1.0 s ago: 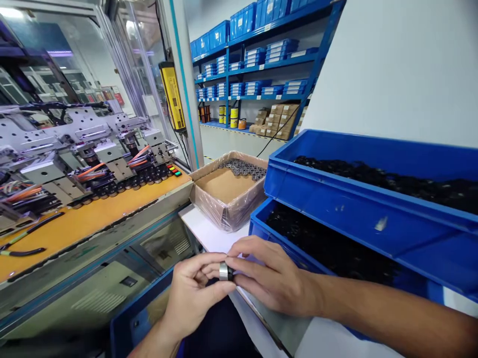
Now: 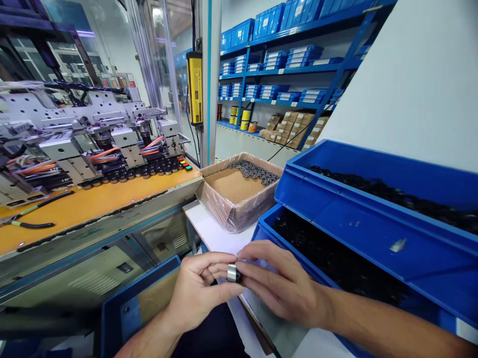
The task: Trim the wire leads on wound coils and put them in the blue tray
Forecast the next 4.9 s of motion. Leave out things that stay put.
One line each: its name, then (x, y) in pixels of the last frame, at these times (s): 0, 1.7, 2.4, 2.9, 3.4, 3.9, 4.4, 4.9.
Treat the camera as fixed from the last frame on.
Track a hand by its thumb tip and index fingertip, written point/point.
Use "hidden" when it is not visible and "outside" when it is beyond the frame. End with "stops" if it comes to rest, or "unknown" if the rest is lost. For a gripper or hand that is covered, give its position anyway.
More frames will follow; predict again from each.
silver metal stator core: (232, 272) (217, 279) (215, 272) (211, 266) (228, 275) (228, 280) (238, 284) (239, 288)
black plastic end cap: (238, 274) hidden (211, 273) hidden hidden hidden hidden hidden
black plastic end cap: hidden hidden hidden (232, 275) (234, 275) (234, 282) (242, 281) (239, 281)
left hand: (246, 295)/(239, 260) (224, 286)/(222, 272) (229, 307)/(224, 265) (222, 283)/(215, 256) (239, 292)/(234, 262) (239, 298)/(232, 266) (247, 299)/(243, 266) (245, 294)/(246, 275)

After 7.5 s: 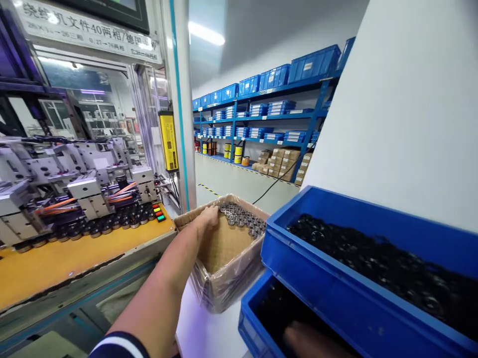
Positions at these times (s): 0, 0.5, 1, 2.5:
silver metal stator core: hidden hidden (141, 353) outside
left hand: (222, 219)/(220, 212) (224, 215)/(221, 213) outside/(153, 331) outside

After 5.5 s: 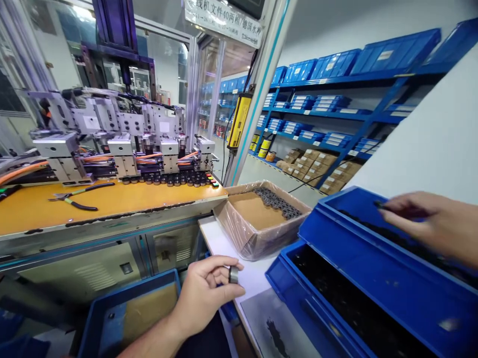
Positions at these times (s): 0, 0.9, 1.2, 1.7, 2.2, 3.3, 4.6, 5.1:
silver metal stator core: (234, 274) (268, 299) (271, 304) (279, 307) (273, 302) (285, 301) hidden hidden
black plastic end cap: hidden (275, 302) (278, 308) (283, 304) (273, 296) (282, 292) hidden hidden
left hand: (251, 298)/(243, 267) (277, 321)/(279, 287) (280, 332)/(283, 292) (296, 331)/(284, 290) (285, 321)/(275, 293) (271, 291)/(274, 276) (252, 200)/(248, 194) (277, 207)/(274, 203)

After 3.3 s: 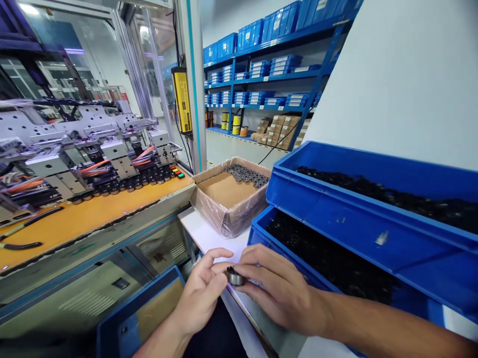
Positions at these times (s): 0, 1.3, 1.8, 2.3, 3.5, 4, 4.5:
silver metal stator core: hidden hidden hidden (230, 202) (232, 277) stops
left hand: (224, 273)/(231, 255) (216, 183)/(213, 178) (244, 182)/(241, 179) (234, 208)/(234, 197) (241, 291)/(240, 263) (241, 293)/(236, 262) (243, 299)/(235, 265)

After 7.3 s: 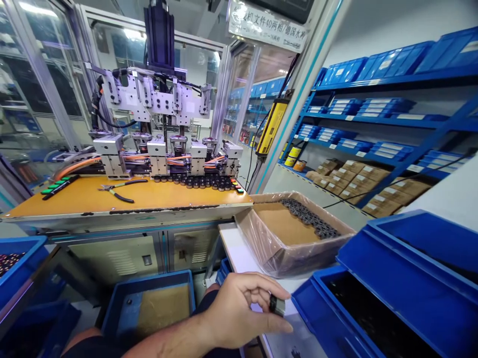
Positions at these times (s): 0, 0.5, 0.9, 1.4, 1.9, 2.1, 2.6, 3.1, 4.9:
silver metal stator core: (278, 305) (268, 305) (266, 292) (302, 316) (306, 320) (317, 331) (315, 333) (325, 324) hidden
black plastic end cap: (273, 303) (263, 302) (261, 290) hidden hidden hidden hidden hidden hidden
black plastic end cap: hidden hidden hidden (313, 322) (318, 325) (325, 336) (315, 325) (324, 313) hidden
left hand: (307, 349)/(292, 302) (295, 344)/(284, 301) (287, 319)/(277, 288) (319, 353)/(311, 308) (318, 356)/(317, 311) outside/(326, 320) (321, 348)/(329, 325) (308, 311)/(313, 294) unknown

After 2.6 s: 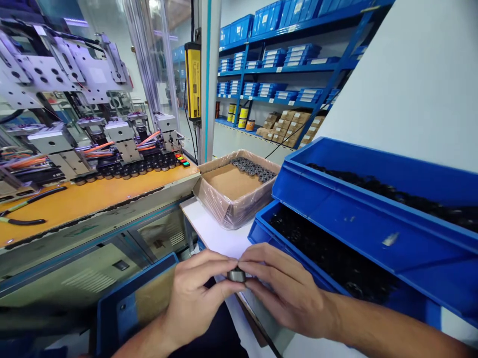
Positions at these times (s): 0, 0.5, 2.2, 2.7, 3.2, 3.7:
silver metal stator core: (237, 275) (243, 264) hidden hidden hidden hidden
silver metal stator core: hidden hidden hidden hidden (226, 215) (208, 266)
black plastic end cap: (237, 268) (242, 255) hidden hidden hidden hidden
left hand: (243, 284)/(245, 264) (231, 259)/(237, 242) unknown
right hand: (253, 278)/(239, 269) (252, 263)/(245, 259) unknown

